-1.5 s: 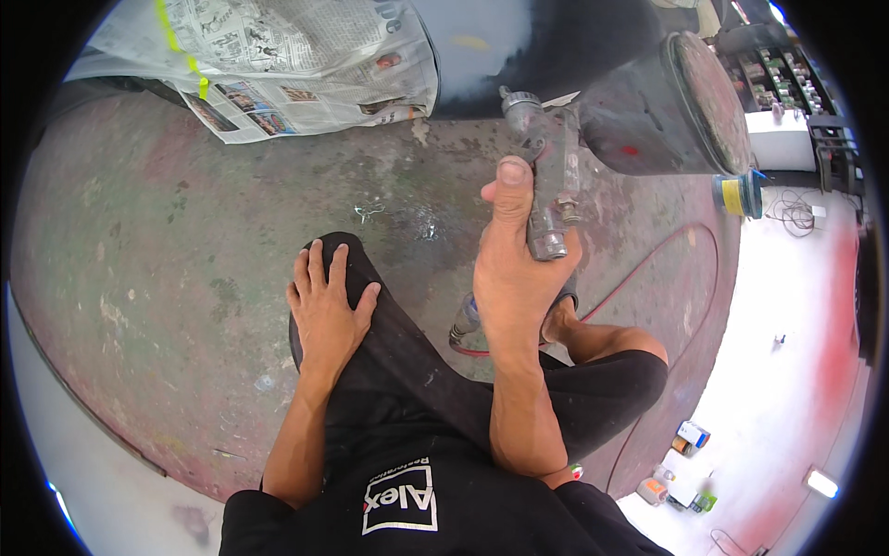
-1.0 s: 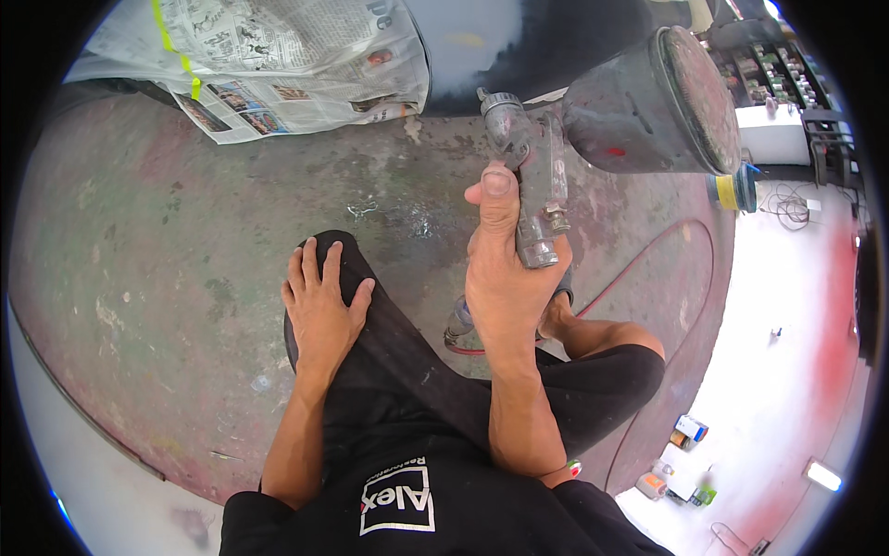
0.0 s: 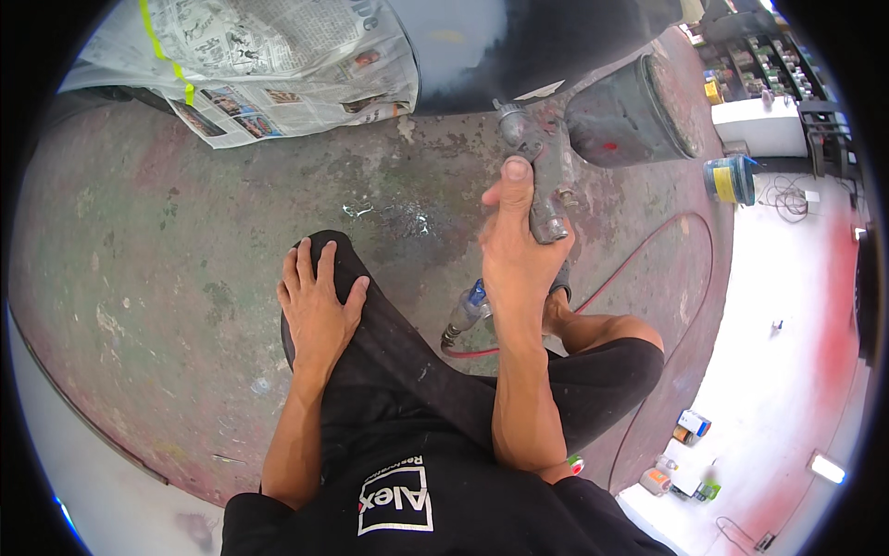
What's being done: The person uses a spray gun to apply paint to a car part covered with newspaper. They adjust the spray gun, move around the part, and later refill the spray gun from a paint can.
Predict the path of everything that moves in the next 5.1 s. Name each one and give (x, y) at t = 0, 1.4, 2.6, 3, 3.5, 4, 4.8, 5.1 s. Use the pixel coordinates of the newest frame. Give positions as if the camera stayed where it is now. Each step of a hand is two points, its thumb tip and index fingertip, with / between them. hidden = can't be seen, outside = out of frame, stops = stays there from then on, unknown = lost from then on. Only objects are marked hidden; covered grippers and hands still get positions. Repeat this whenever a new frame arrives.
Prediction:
metal spray gun with paint cup: (550, 160) (455, 151) (444, 117) outside hidden hidden hidden hidden
left hand: (358, 281)/(328, 244) (355, 284)/(323, 248) (357, 282)/(325, 248) (360, 279)/(328, 244) (365, 274)/(335, 242) (370, 273)/(339, 241) stops
right hand: (514, 159)/(492, 188) (409, 175)/(422, 177) (375, 165)/(392, 168) (297, 28)/(343, 78) unknown

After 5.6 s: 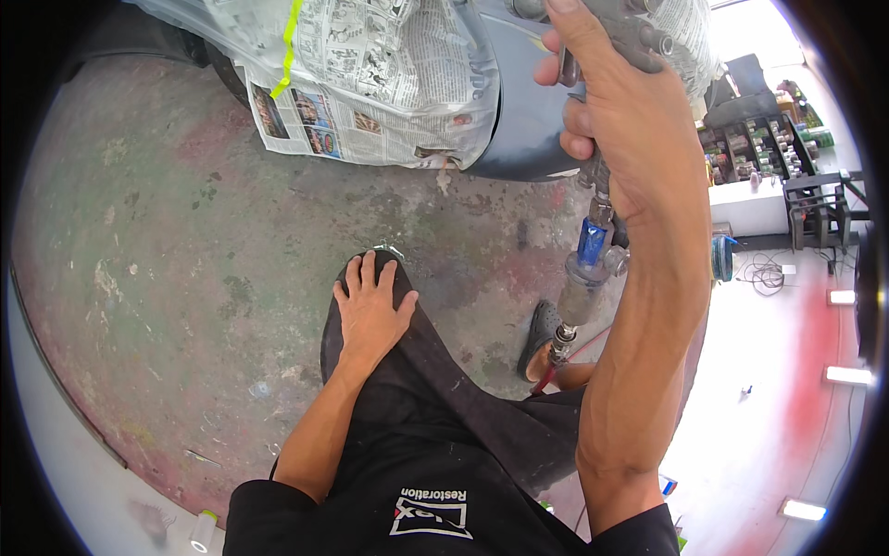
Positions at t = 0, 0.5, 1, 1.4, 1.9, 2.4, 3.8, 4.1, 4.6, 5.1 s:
metal spray gun with paint cup: (611, 17) (658, 58) (672, 63) (676, 82) (680, 89) (676, 88) (615, 168) (592, 161) (610, 126) (583, 130)
right hand: outside/(554, 66) (610, 45)/(605, 85) (632, 57)/(616, 90) (639, 64)/(619, 97) (646, 78)/(623, 110) (636, 73)/(618, 109) (577, 167)/(558, 176) (552, 163)/(538, 168) (566, 121)/(551, 134) (536, 127)/(522, 147)

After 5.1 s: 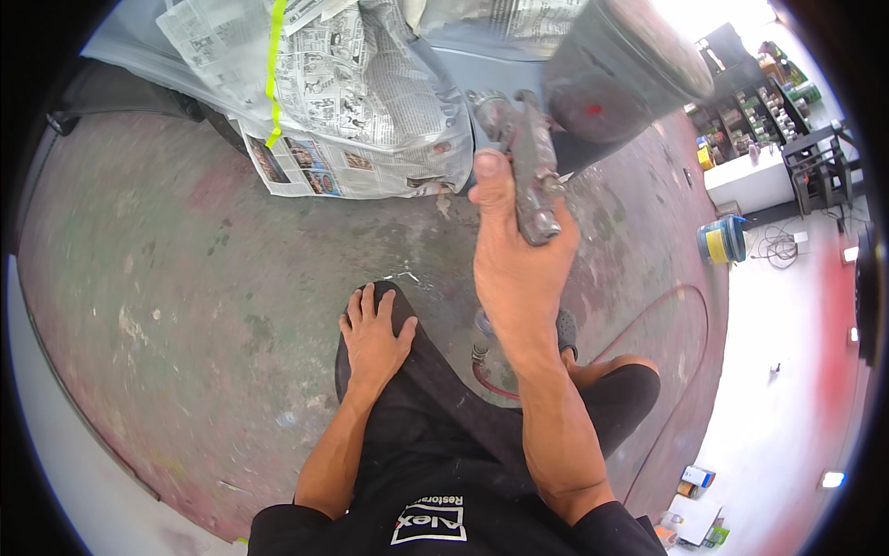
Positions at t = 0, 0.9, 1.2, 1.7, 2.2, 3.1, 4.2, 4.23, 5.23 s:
metal spray gun with paint cup: (532, 145) (601, 206) (597, 206) (593, 192) (588, 170) (540, 242) (565, 252) (561, 251) (539, 146)
right hand: (482, 154)/(482, 171) (568, 208)/(549, 219) (566, 212)/(545, 225) (558, 190)/(541, 197) (549, 168)/(534, 176) (511, 249)/(507, 251) (538, 256)/(525, 271) (534, 256)/(522, 268) (493, 157)/(491, 169)

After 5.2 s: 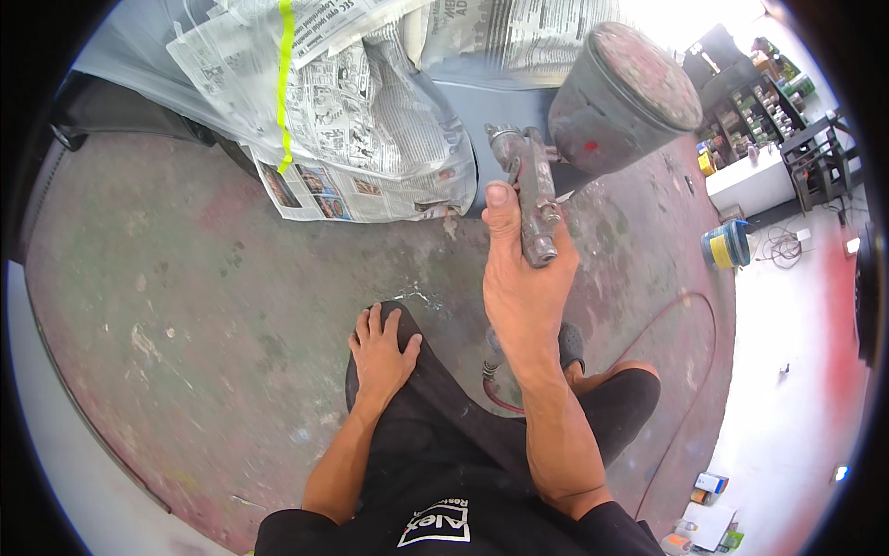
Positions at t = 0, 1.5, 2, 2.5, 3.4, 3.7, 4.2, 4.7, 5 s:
metal spray gun with paint cup: (535, 174) (546, 322) (501, 261) (586, 290) (785, 305) (800, 273) (771, 191) (753, 143) (713, 153)
left hand: (415, 339)/(394, 311) (438, 441)/(397, 438) (437, 544)/(399, 526) outside/(409, 555) (771, 376)/(760, 375) (795, 342)/(785, 341) (778, 248)/(771, 251) (706, 306)/(675, 284) (688, 319)/(657, 304)
right hand: (493, 187)/(493, 196) (523, 343)/(524, 331) (479, 281)/(485, 287) (577, 309)/(573, 310) (822, 304)/(803, 309) (826, 270)/(812, 280) (792, 178)/(781, 189) (757, 138)/(746, 148) (717, 148)/(709, 166)

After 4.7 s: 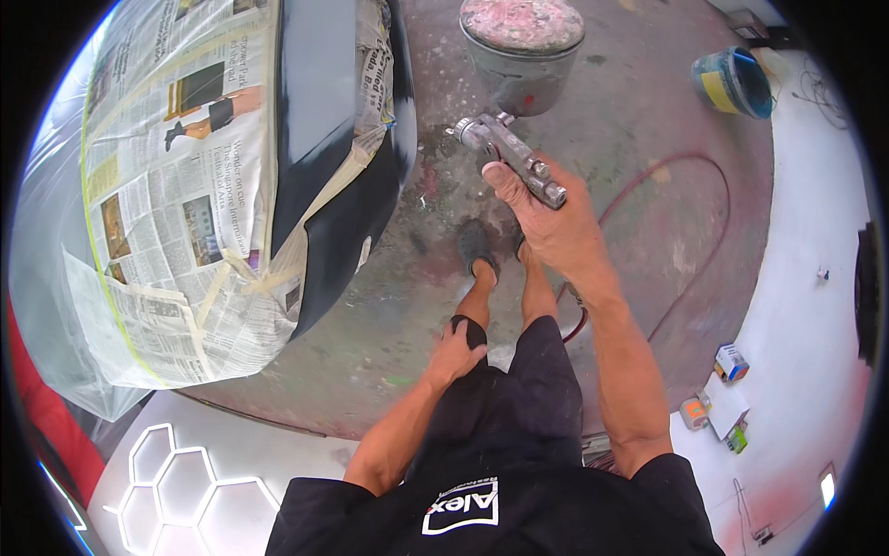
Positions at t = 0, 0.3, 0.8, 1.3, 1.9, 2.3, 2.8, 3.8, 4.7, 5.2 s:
metal spray gun with paint cup: (508, 146) (489, 127) (443, 130) (430, 131) (434, 119) (437, 103) (438, 105) (428, 117) (465, 92) (422, 79)
left hand: (486, 348)/(466, 317) (490, 340)/(467, 320) (496, 342)/(481, 336) (496, 342)/(481, 336) (495, 341)/(481, 335) (496, 340)/(482, 334) (496, 341)/(482, 334) (496, 341)/(481, 334) (512, 329)/(492, 320) (538, 337)/(508, 318)
right hand: (484, 168)/(489, 168) (473, 140)/(488, 156) (435, 141)/(452, 155) (422, 143)/(441, 156) (423, 128)/(441, 142) (425, 112)/(445, 127) (427, 115)/(445, 128) (418, 126)/(433, 139) (454, 109)/(465, 114) (414, 103)/(429, 103)

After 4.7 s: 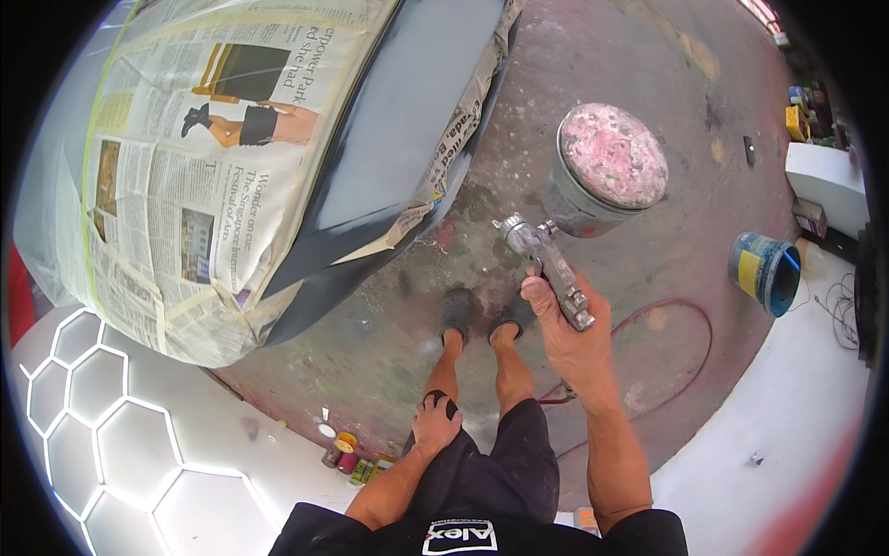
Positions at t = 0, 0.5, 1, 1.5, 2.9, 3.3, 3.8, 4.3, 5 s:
metal spray gun with paint cup: (546, 253) (518, 248) (514, 249) (546, 183) outside hidden hidden hidden hidden
left hand: (461, 417)/(446, 398) (480, 435)/(462, 406) (482, 435)/(464, 407) (481, 435)/(464, 408) (730, 97)/(730, 97) (748, 25)/(749, 32) unknown
right hand: (526, 277)/(530, 268) (496, 288)/(507, 269) (494, 280)/(505, 263) (521, 211)/(527, 213) unknown

